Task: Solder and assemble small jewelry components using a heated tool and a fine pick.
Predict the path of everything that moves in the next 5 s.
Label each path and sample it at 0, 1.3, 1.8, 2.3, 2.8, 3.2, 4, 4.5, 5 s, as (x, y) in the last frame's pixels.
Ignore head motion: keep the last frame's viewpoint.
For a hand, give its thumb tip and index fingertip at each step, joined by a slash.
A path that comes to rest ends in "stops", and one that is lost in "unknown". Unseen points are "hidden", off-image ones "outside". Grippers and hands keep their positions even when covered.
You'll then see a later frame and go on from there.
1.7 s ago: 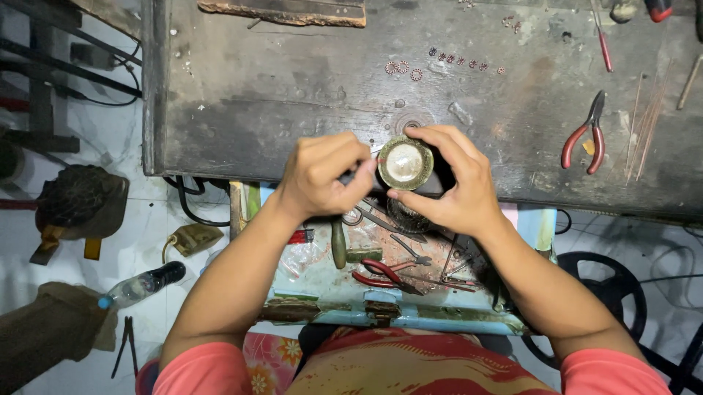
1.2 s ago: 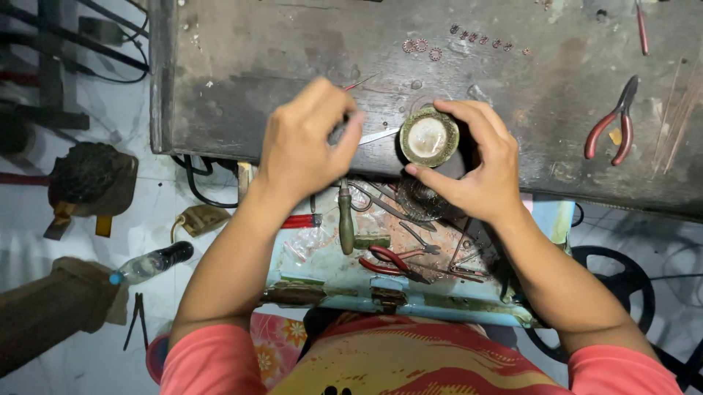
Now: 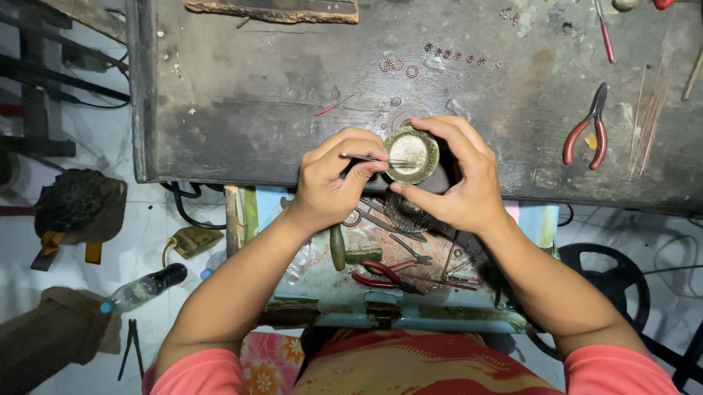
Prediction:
metal tweezers: (377, 160) (378, 161) (373, 158) (218, 88) (213, 73) (327, 151) (382, 170) stops
left hand: (381, 158)/(383, 160) (380, 156)/(383, 163) (374, 152)/(377, 159) (227, 75)/(241, 79) (212, 69)/(220, 76) (358, 146)/(358, 149) (394, 165)/(399, 167) stops

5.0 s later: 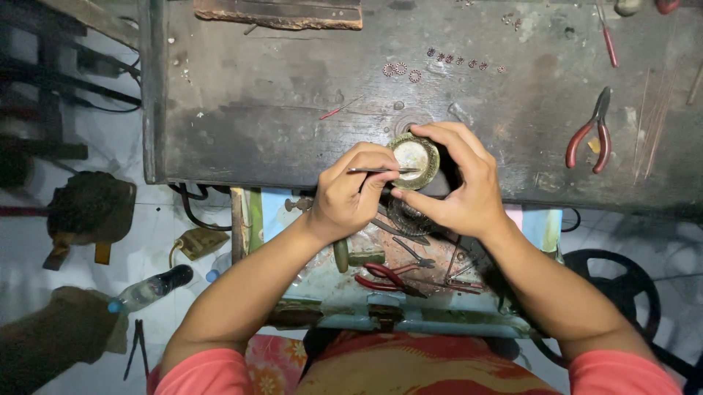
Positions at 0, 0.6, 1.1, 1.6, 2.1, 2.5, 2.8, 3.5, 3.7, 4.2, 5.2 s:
small round green-rimmed bowl: (412, 161) (412, 160) (411, 161) (412, 161) (410, 160) (411, 157) (410, 160) (410, 161) (410, 161) (412, 160) (432, 159)
metal tweezers: (382, 170) (383, 169) (381, 169) (378, 167) (247, 78) (256, 115) (382, 179) (387, 176) (387, 176) (381, 173) (278, 94)
left hand: (392, 166)/(399, 168) (392, 167)/(398, 169) (391, 167)/(397, 169) (390, 165)/(394, 165) (242, 75)/(246, 69) (294, 104)/(299, 107) (405, 175)/(406, 179) (403, 172)/(408, 173) (404, 172)/(407, 173) (398, 168)/(404, 170) (294, 91)/(294, 92)
right hand: (395, 188)/(415, 133) (394, 188)/(413, 132) (396, 188)/(412, 132) (395, 190)/(412, 132) (392, 189)/(413, 131) (396, 186)/(416, 129) (396, 188)/(414, 132) (396, 188)/(412, 131) (396, 186)/(412, 131) (395, 188)/(413, 131) (412, 193)/(436, 127)

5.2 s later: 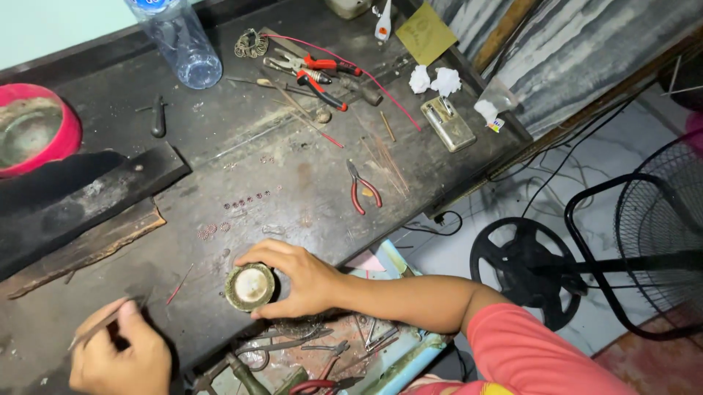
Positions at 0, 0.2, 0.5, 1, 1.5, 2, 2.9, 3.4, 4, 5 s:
metal tweezers: (107, 321) (118, 336) (139, 333) (138, 321) (117, 320) (119, 323) (148, 321) (145, 317) (153, 325) (155, 321)
left hand: (122, 309)/(123, 309) (129, 313)/(129, 311) (153, 312)/(146, 317) (155, 303)/(145, 309) (138, 310)/(117, 320) (133, 306)/(122, 315) (142, 305)/(148, 302) (144, 303)/(142, 299) (157, 307)/(161, 297) (155, 306)/(161, 295)

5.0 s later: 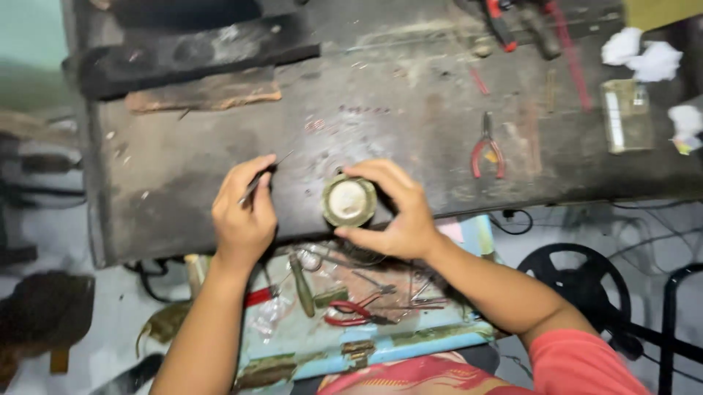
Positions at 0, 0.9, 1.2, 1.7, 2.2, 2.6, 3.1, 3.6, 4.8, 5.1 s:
small round green-rimmed bowl: (349, 201) (347, 211) (345, 212) (345, 198) (345, 208) (345, 214) stops
metal tweezers: (256, 184) (250, 182) (250, 184) (251, 183) (235, 210) (303, 233) (310, 236) (314, 238) (310, 234) (310, 233)
left hand: (260, 171)/(269, 163) (258, 172)/(261, 164) (259, 172)/(262, 165) (259, 173)/(263, 165) (267, 194)/(266, 191) (323, 222)/(323, 222) (327, 226)/(328, 228) stops
right hand: (336, 233)/(346, 172) (335, 242)/(346, 182) (333, 242)/(345, 184) (331, 229)/(342, 174) (334, 239)/(342, 179) (336, 243)/(336, 186) stops

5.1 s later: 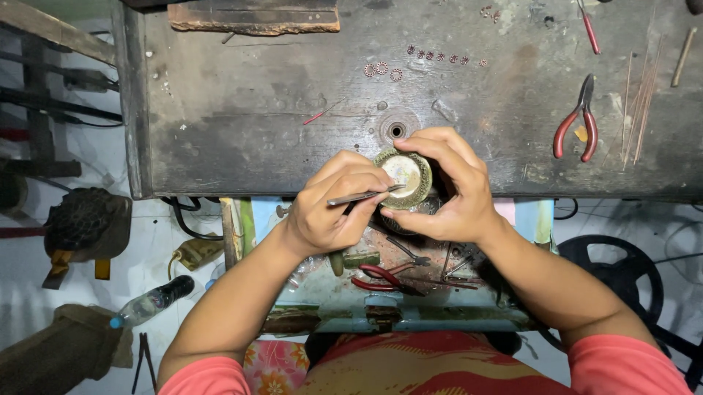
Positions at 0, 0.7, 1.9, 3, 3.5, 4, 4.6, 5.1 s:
metal tweezers: (365, 195) (339, 187) (299, 160) (370, 204) (294, 160) (258, 101) (261, 130) (284, 164)
left hand: (383, 189)/(388, 189) (361, 177)/(360, 178) (326, 141)/(321, 143) (390, 196)/(394, 194) (328, 142)/(329, 143) (275, 101)/(272, 110) (284, 121)/(287, 117) (315, 147)/(312, 142)

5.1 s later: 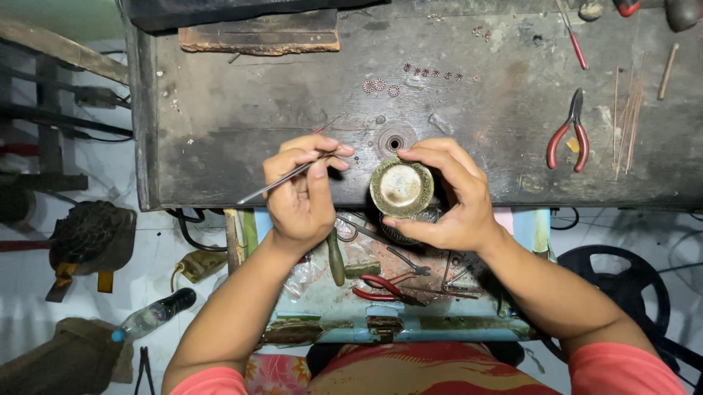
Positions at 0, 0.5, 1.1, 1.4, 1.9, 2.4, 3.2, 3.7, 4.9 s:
small round green-rimmed bowl: (401, 187) (400, 185) (463, 118) (523, 95) (526, 98) stops
metal tweezers: (286, 179) (287, 159) (267, 88) (271, 101) stops
left hand: (315, 162)/(312, 157) (310, 148)/(308, 144) (267, 112)/(262, 110) (264, 118)/(261, 109) (292, 124)/(287, 113) (322, 141)/(316, 127) (348, 230)/(348, 237) (357, 231)/(360, 231) (374, 266)/(366, 238)
right hand: (385, 217)/(402, 155) (384, 214)/(401, 153) (434, 143)/(476, 87) (496, 113)/(546, 70) (498, 113)/(552, 74) (459, 86)/(465, 68) (423, 167)/(429, 161) (454, 155)/(456, 145) (476, 148)/(477, 134)

